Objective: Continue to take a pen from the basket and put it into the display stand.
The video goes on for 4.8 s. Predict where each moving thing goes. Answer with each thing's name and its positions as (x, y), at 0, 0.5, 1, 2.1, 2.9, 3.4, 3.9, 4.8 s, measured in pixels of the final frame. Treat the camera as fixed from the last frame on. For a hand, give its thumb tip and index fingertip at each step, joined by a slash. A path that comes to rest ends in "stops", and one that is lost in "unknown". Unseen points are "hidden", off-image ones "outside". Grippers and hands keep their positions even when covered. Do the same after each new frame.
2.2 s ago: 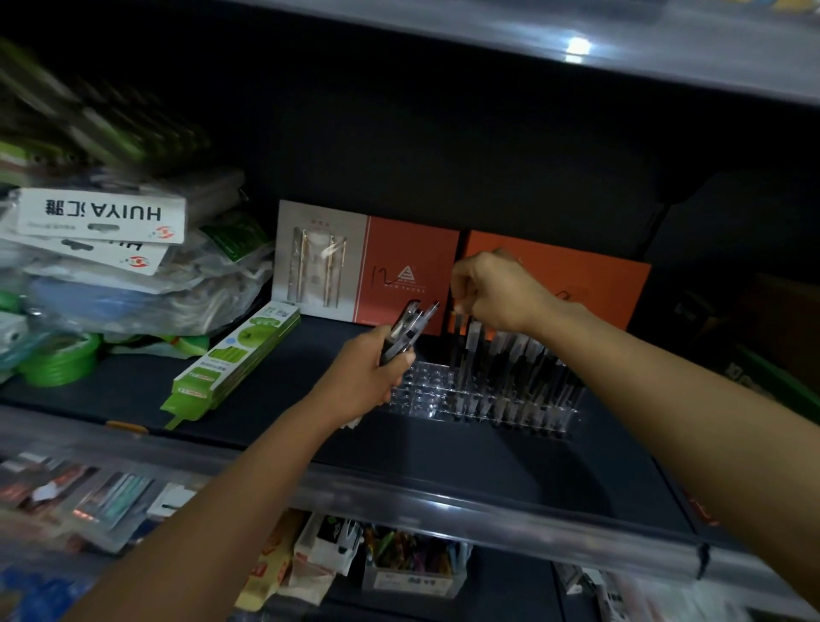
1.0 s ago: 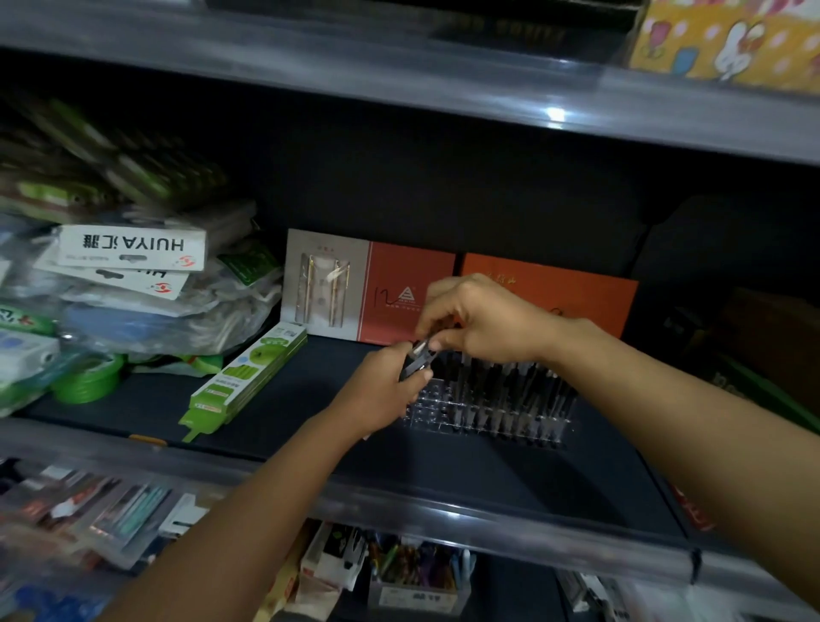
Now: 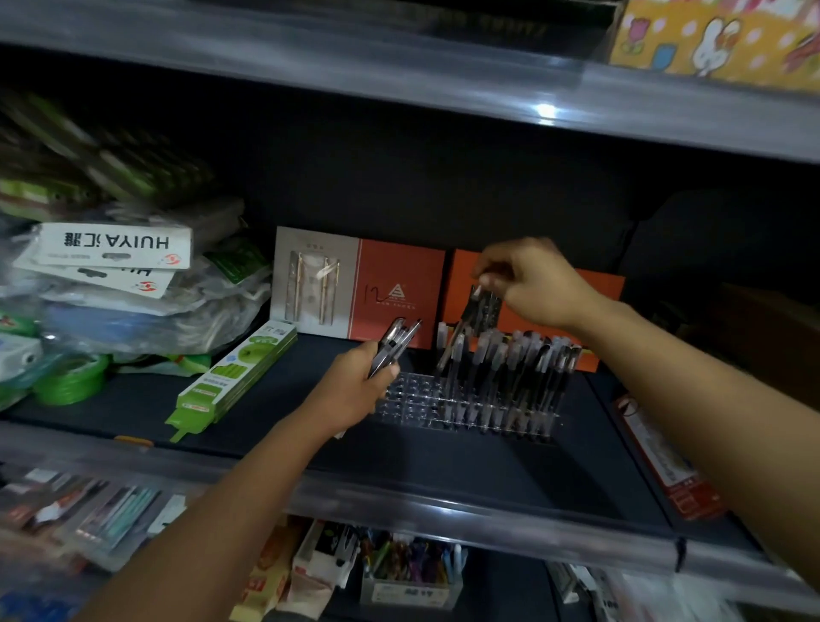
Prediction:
bunch of black gel pens: (389, 349) (394, 346) (397, 348) (405, 348) (406, 350) (407, 348) (386, 349) (399, 331)
black gel pen with clear cap: (459, 328) (450, 342) (449, 347) hidden hidden hidden hidden hidden
black gel pen with clear cap: hidden hidden hidden hidden (425, 340) (421, 343) (427, 333) (440, 281)
left hand: (395, 365)/(392, 374) (401, 364)/(396, 371) (403, 365)/(399, 371) (413, 364)/(409, 367) (414, 368)/(411, 366) (416, 361)/(408, 366) (393, 363)/(384, 367) (417, 343)/(417, 341)
right hand: (484, 275)/(475, 276) (458, 296)/(454, 297) (452, 304)/(452, 304) (429, 328)/(420, 314) (455, 317)/(454, 318) (447, 328)/(437, 318) (463, 318)/(451, 314) (428, 308)/(432, 304)

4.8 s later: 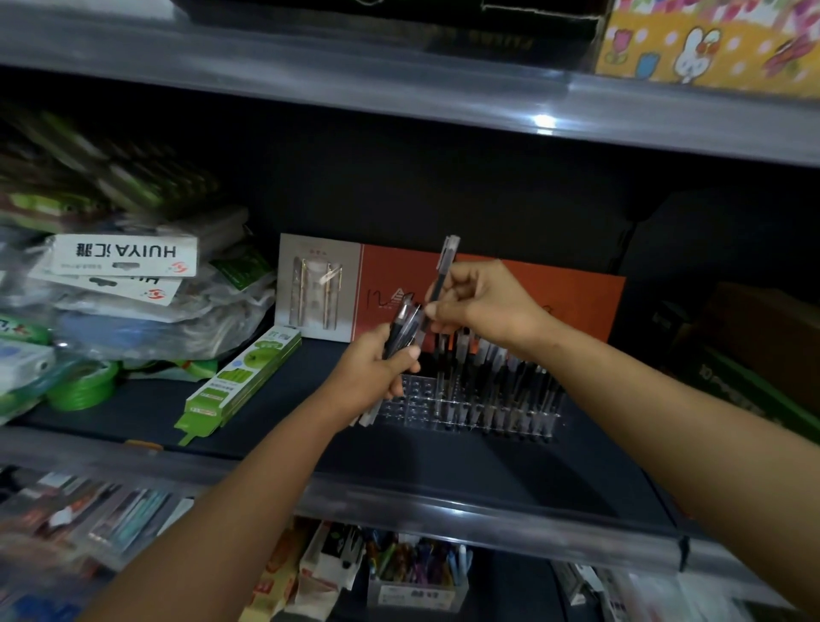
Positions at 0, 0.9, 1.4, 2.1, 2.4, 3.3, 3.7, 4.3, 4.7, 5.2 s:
bunch of black gel pens: (400, 333) (389, 345) (387, 349) (394, 350) (394, 352) (392, 351) (396, 347) (385, 362) (371, 356) (362, 349)
black gel pen with clear cap: (438, 285) (455, 330) (445, 351) (441, 360) (444, 370) (441, 373) (441, 370) hidden hidden hidden
black gel pen with clear cap: hidden hidden hidden hidden hidden hidden (406, 341) (405, 341) (423, 303) (431, 330)
left hand: (417, 345)/(418, 344) (396, 362)/(398, 363) (393, 366)/(395, 367) (401, 365)/(403, 365) (401, 368)/(403, 365) (399, 365)/(401, 366) (403, 364)/(405, 363) (396, 373)/(392, 375) (371, 369)/(365, 379) (357, 361)/(354, 369)
right hand: (428, 311)/(432, 307) (459, 307)/(463, 310) (453, 327)/(452, 328) (447, 340)/(448, 339) (449, 346)/(454, 342) (441, 342)/(443, 326) (421, 325)/(416, 307) (434, 306)/(435, 310) (468, 259)/(462, 265) (462, 282)/(452, 288)

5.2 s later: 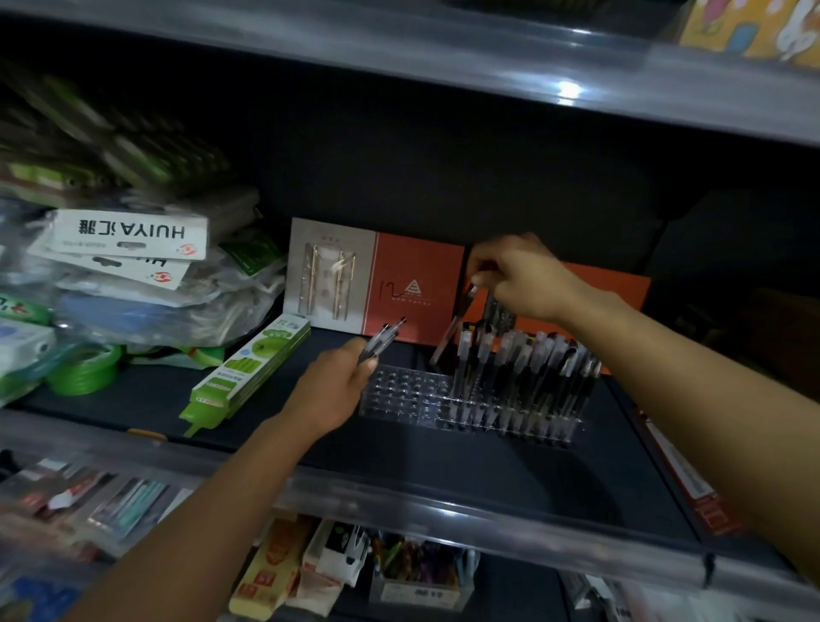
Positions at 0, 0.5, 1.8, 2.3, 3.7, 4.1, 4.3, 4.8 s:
bunch of black gel pens: (378, 344) (385, 347) (406, 349) (411, 349) (389, 347) (390, 352) (392, 352) (397, 353)
black gel pen with clear cap: hidden hidden (418, 343) (430, 333) (462, 281) (443, 333) (450, 332) (451, 363)
left hand: (372, 357)/(369, 364) (382, 360)/(375, 369) (404, 354)/(393, 356) (408, 357)/(401, 355) (383, 356)/(376, 360) (386, 362)/(379, 367) (387, 364)/(379, 369) (392, 365)/(382, 372)
right hand: (487, 277)/(477, 283) (481, 298)/(474, 306) (430, 340)/(420, 325) (452, 314)/(454, 314) (460, 296)/(443, 220) (463, 303)/(446, 298) (468, 296)/(453, 292) (456, 324)/(454, 324)

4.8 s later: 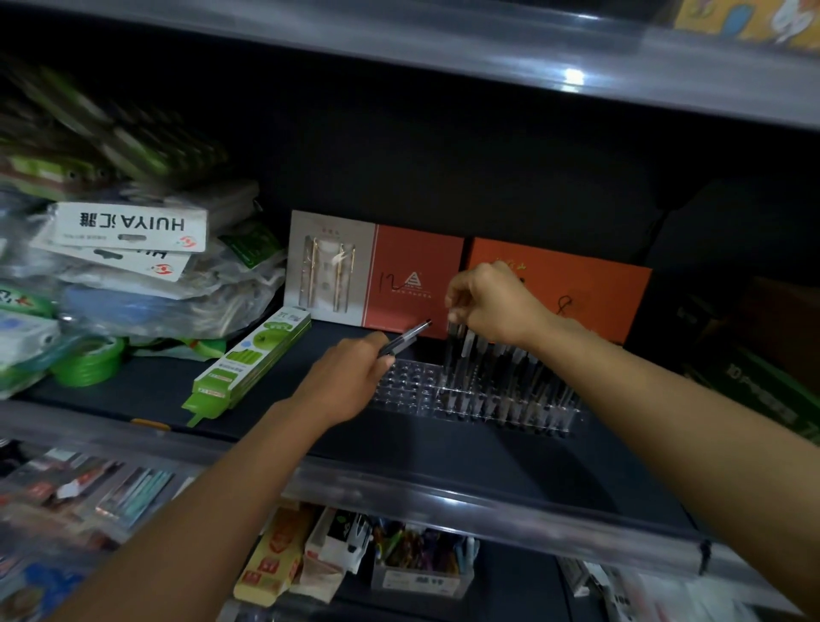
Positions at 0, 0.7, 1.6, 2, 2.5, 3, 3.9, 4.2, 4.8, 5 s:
bunch of black gel pens: (396, 344) (395, 340) (392, 327) (394, 318) (375, 312) (382, 313) (386, 328) stops
black gel pen with clear cap: hidden hidden (424, 321) (428, 317) (423, 320) (453, 280) (450, 329) (447, 339) (448, 358) (447, 362)
left hand: (391, 356)/(382, 362) (391, 350)/(388, 364) (396, 340)/(408, 345) (398, 333)/(406, 341) (383, 313)/(395, 324) (384, 322)/(397, 335) (391, 337)/(400, 350) stops
right hand: (454, 314)/(453, 314) (443, 325)/(440, 311) (452, 295)/(457, 301) (455, 306)/(449, 295) (448, 318)/(442, 310) (455, 299)/(433, 226) (457, 316)/(449, 289) (456, 323)/(446, 299) (449, 330)/(443, 319) (446, 318)/(451, 313)

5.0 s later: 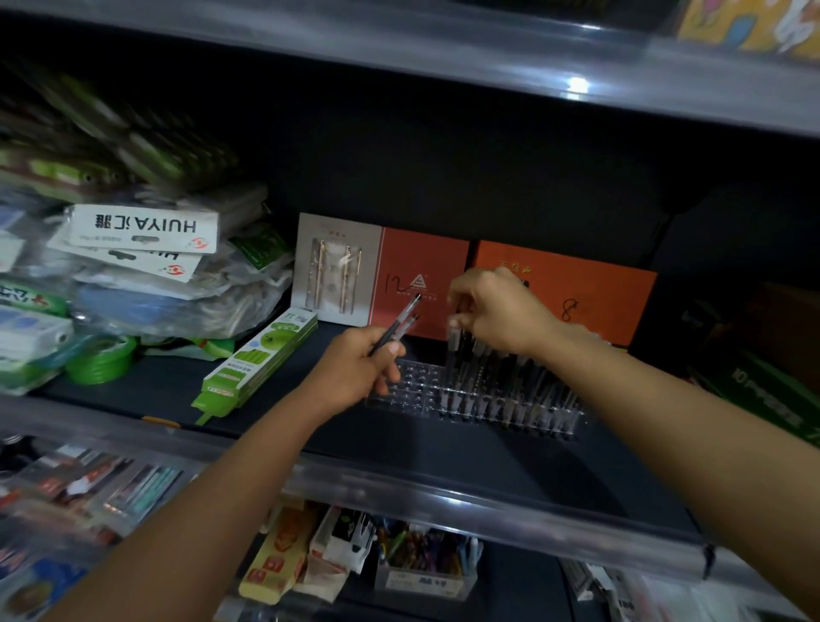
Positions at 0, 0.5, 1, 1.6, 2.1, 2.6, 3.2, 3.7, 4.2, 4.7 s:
bunch of black gel pens: (392, 333) (402, 347) (399, 348) hidden hidden hidden hidden hidden hidden hidden
black gel pen with clear cap: hidden (415, 341) (428, 336) (471, 268) (451, 285) (441, 318) (439, 343) (443, 354) (445, 359) hidden
black gel pen with clear cap: hidden hidden hidden (396, 336) (384, 332) (373, 334) (372, 344) (371, 352) (388, 363) (399, 349)
left hand: (395, 344)/(402, 354) (420, 351)/(422, 360) (414, 348)/(402, 369) (403, 338)/(399, 356) (381, 337)/(392, 343) (370, 340)/(383, 328) (372, 351)/(386, 350) (380, 353)/(391, 350) (371, 372)/(390, 343) (398, 352)/(399, 338)
right hand: (451, 320)/(456, 314) (430, 332)/(422, 330) (457, 323)/(445, 317) (472, 284)/(451, 228) (449, 272)/(449, 252) (436, 288)/(441, 289) (432, 313)/(435, 320) (443, 331)/(446, 325) (438, 319)/(436, 306) (439, 379)/(434, 368)

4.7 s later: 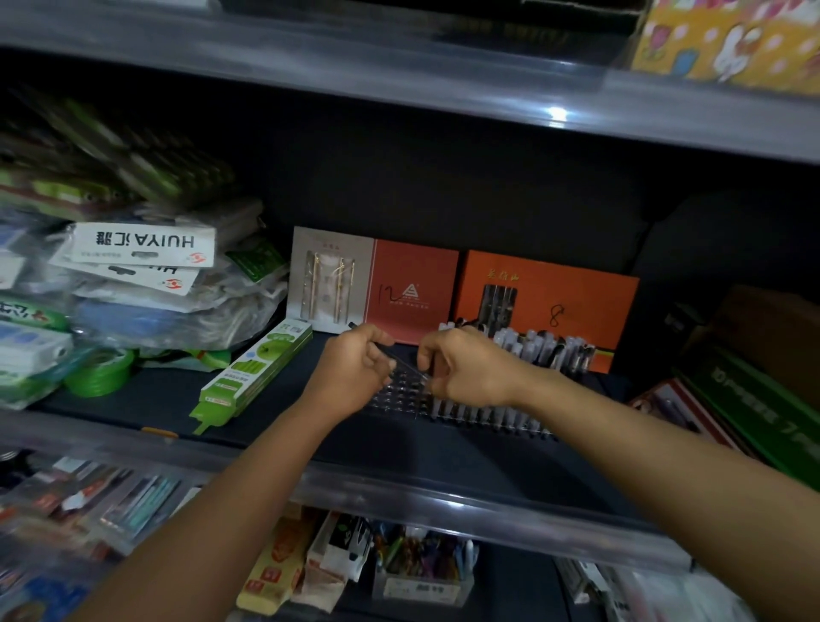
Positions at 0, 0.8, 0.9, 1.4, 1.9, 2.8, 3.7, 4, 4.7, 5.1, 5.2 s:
black gel pen with clear cap: (391, 355) (433, 319) (435, 323) (443, 334) (437, 340) (433, 367) (430, 368) hidden hidden hidden hidden
left hand: (391, 359)/(392, 345) (422, 349)/(413, 346) (425, 352)/(417, 350) (436, 360)/(430, 360) (411, 367)/(412, 369) (395, 374)/(402, 377) (252, 424)/(258, 416) (38, 607)/(51, 592) outside outside outside
right hand: (431, 384)/(425, 373) (451, 280)/(448, 280) (450, 281)/(450, 281) (448, 287)/(447, 291) (443, 290)/(444, 295) (447, 328)/(441, 329) (305, 408)/(302, 396) (119, 558)/(116, 555) outside outside outside

